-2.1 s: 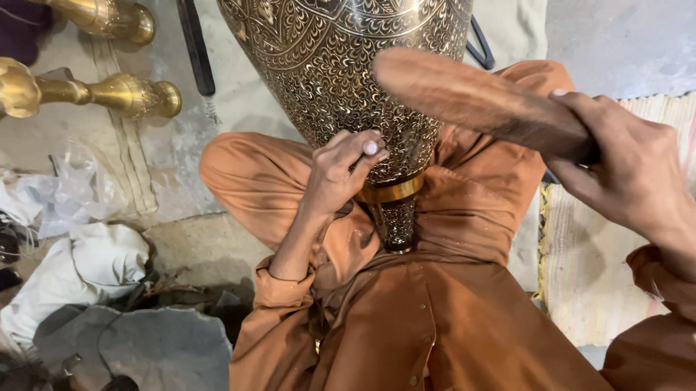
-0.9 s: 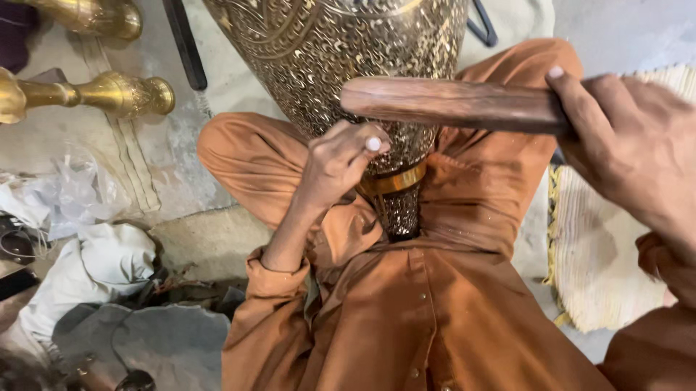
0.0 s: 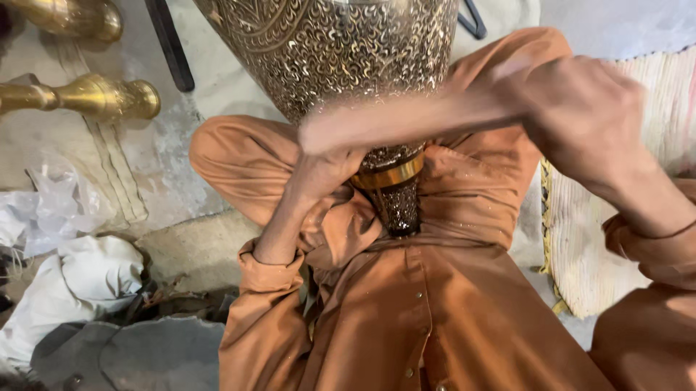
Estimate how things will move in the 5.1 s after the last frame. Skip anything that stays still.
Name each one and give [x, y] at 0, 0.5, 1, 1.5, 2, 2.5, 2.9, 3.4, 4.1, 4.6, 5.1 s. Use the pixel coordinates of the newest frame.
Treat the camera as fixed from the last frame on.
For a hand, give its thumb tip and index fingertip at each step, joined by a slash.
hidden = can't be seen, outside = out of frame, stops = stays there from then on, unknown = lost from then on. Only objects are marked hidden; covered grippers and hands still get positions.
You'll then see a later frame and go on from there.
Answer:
flat wooden mallet stick: [430, 116] [592, 44] [436, 100] [465, 52] [627, 23] [429, 72] [446, 38] [446, 53] [416, 97] [613, 25] [424, 90]
small engraving chisel: [374, 134] [381, 125] [377, 122] [372, 119] [372, 114] [365, 114] [359, 114] [364, 109] [370, 110] stops
left hand: [372, 138]/[378, 122] [379, 130]/[382, 120] [374, 124]/[382, 110] [381, 121]/[377, 112] [380, 118]/[375, 110] [374, 119]/[379, 105] [380, 118]/[368, 109] [379, 115]/[371, 103] [370, 123]/[377, 108] [377, 120]/[377, 105] [372, 122]/[381, 111]
right hand: [530, 103]/[526, 86] [527, 105]/[521, 77] [531, 103]/[518, 70] [570, 70]/[549, 39] [556, 71]/[539, 40] [536, 71]/[528, 47] [573, 55]/[552, 19] [558, 41]/[531, 17] [550, 84]/[543, 57] [555, 84]/[550, 53] [536, 92]/[532, 70]

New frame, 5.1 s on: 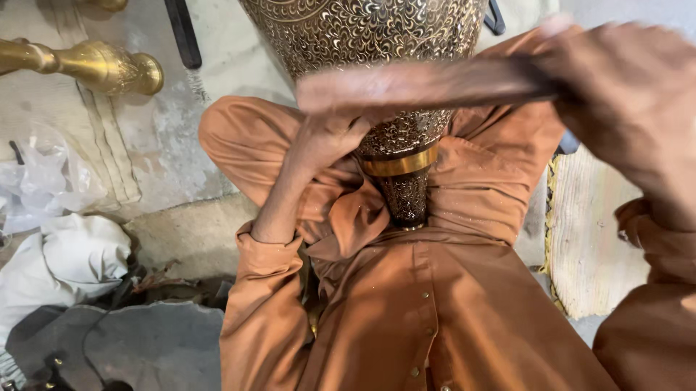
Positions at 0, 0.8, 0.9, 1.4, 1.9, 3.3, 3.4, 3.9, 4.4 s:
flat wooden mallet stick: [435, 85] [462, 68] [431, 91] [570, 29] [524, 38] [434, 116] [455, 107] outside outside
small engraving chisel: [381, 106] [381, 109] [381, 108] [381, 106] [382, 106] hidden hidden [198, 27] hidden
large engraved brass vase: [372, 39] [372, 39] [372, 39] [372, 39] [372, 39] [372, 39] [372, 39] [372, 39] [369, 6]
left hand: [378, 116]/[388, 105] [377, 118]/[384, 100] [378, 117]/[389, 106] [382, 114]/[381, 105] [379, 115]/[383, 105] [379, 131]/[393, 110] [376, 131]/[390, 112] [208, 8]/outside outside
right hand: [545, 94]/[545, 70] [551, 77]/[536, 58] [552, 80]/[540, 53] [551, 76]/[545, 28] [512, 85]/[520, 62] [520, 99]/[518, 64] [527, 102]/[528, 64] [523, 52]/[547, 24] [496, 14]/outside

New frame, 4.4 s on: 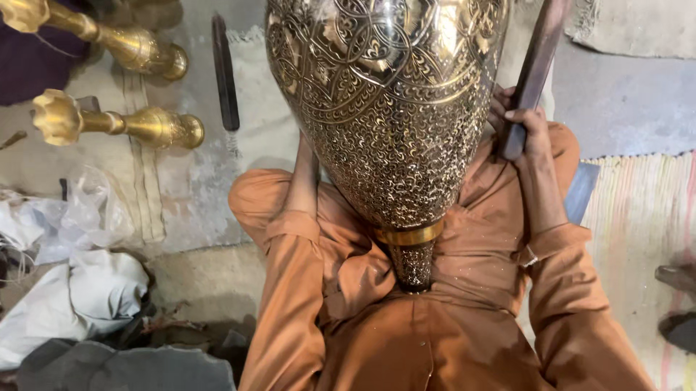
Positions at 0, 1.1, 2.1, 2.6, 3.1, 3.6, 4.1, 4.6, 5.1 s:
flat wooden mallet stick: [538, 63] [509, 72] [521, 121] [549, 157] [550, 171] [489, 174] [533, 187] [535, 194] [613, 164]
small engraving chisel: hidden hidden [246, 136] [376, 157] [427, 167] [423, 172] [431, 174] [436, 174] [438, 177]
left hand: [311, 58]/[332, 45] [265, 80]/[285, 61] [251, 130]/[240, 119] [388, 171]/[380, 139] [424, 185]/[435, 159] [423, 185]/[434, 169] [420, 187]/[435, 167] [429, 187]/[444, 169] [431, 184]/[444, 172]
right hand: [501, 96]/[498, 69] [489, 81]/[465, 75] [493, 158]/[495, 135] [517, 220]/[529, 200] [511, 207]/[536, 204] [519, 197]/[561, 171] [528, 202]/[557, 174] [523, 201]/[546, 167] [512, 206]/[543, 190]

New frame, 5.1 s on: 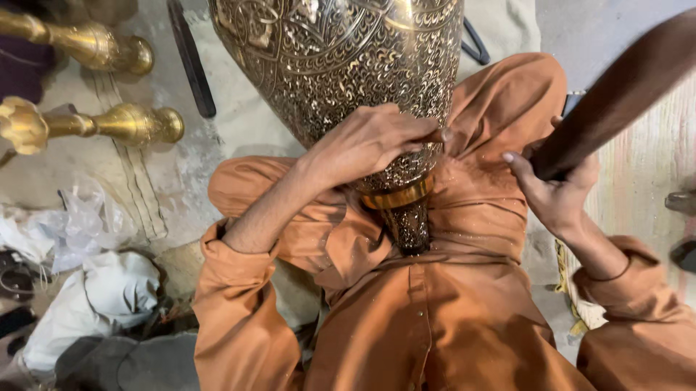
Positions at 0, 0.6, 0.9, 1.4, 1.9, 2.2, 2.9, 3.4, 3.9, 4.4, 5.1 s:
flat wooden mallet stick: [618, 96] [501, 110] [482, 97] [554, 55] [555, 53] [446, 103] [484, 110] [464, 113] [505, 99] [520, 115] [532, 124]
small engraving chisel: [428, 136] [376, 130] [389, 122] [386, 125] [389, 128] [386, 126] [401, 127] [404, 127] [410, 114] [420, 117] [426, 120]
left hand: [422, 145]/[434, 130] [398, 141]/[389, 125] [400, 133]/[398, 109] [393, 136]/[392, 118] [390, 138]/[394, 121] [389, 139]/[394, 121] [394, 137]/[399, 128] [398, 136]/[411, 123] [412, 137]/[422, 105] [414, 135]/[422, 111] [417, 137]/[430, 113]
right hand: [513, 156]/[544, 134] [534, 147]/[553, 115] [548, 123]/[557, 82] [503, 112]/[530, 61] [515, 116]/[520, 66] [510, 124]/[516, 75] [502, 139]/[522, 84] [505, 125]/[521, 85] [508, 139]/[551, 102] [516, 138]/[538, 102] [508, 142]/[531, 110]

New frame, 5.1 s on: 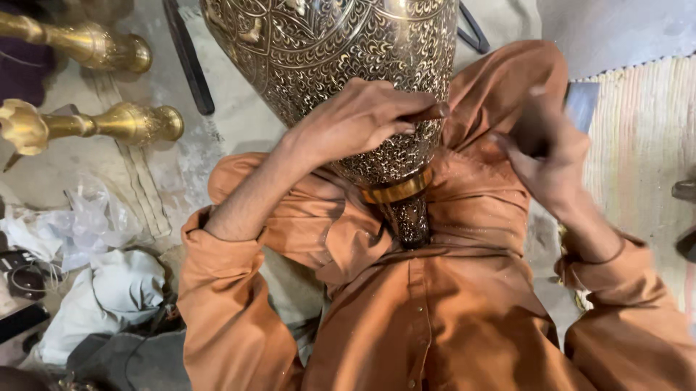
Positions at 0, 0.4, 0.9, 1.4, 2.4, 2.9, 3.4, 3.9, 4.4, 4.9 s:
flat wooden mallet stick: [535, 114] [538, 116] [517, 88] [505, 82] [636, 77] [665, 59] [522, 65] [537, 88] [494, 84] [608, 56]
small engraving chisel: [426, 113] [428, 115] [404, 85] [432, 105] [426, 91] [427, 87] [423, 88] [425, 90] [430, 93] [431, 96]
left hand: [417, 131]/[430, 105] [418, 130]/[431, 109] [411, 108]/[422, 78] [423, 118]/[439, 89] [424, 115]/[434, 82] [422, 110]/[428, 80] [421, 110]/[429, 82] [421, 111]/[430, 78] [421, 115]/[434, 88] [419, 116]/[434, 86]
right hand: [511, 133]/[534, 100] [514, 132]/[536, 96] [502, 139]/[545, 103] [532, 120]/[557, 81] [552, 93]/[608, 60] [572, 92]/[609, 79] [559, 96]/[579, 71] [545, 101]/[582, 53] [517, 110]/[553, 93] [518, 108]/[570, 73]

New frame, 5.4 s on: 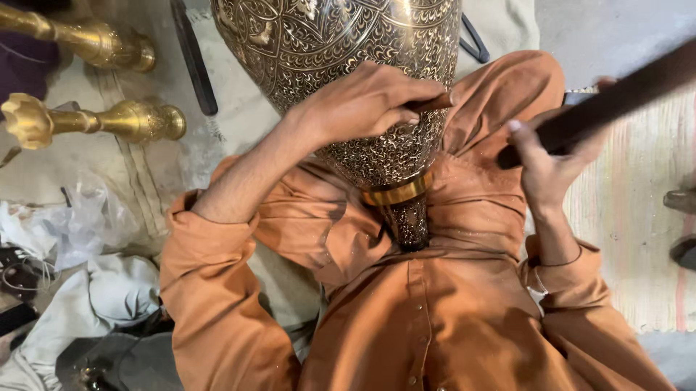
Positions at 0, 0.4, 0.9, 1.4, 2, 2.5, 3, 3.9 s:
flat wooden mallet stick: [609, 103] [483, 112] [604, 125] [623, 104] [527, 103] [502, 87] [613, 44] [643, 48]
small engraving chisel: [430, 104] [424, 107] [434, 107] [432, 110] [426, 89] [398, 78] [398, 91] [410, 83]
left hand: [418, 121]/[439, 93] [420, 121]/[450, 97] [419, 120]/[447, 98] [415, 121]/[448, 102] [419, 103]/[443, 83] [411, 101]/[413, 66] [402, 103]/[402, 79] [411, 106]/[418, 67]
right hand: [510, 124]/[545, 106] [517, 124]/[554, 95] [520, 123]/[589, 98] [506, 126]/[540, 111] [499, 137]/[534, 115] [510, 130]/[536, 99] [542, 80]/[589, 39] [551, 78]/[593, 20]

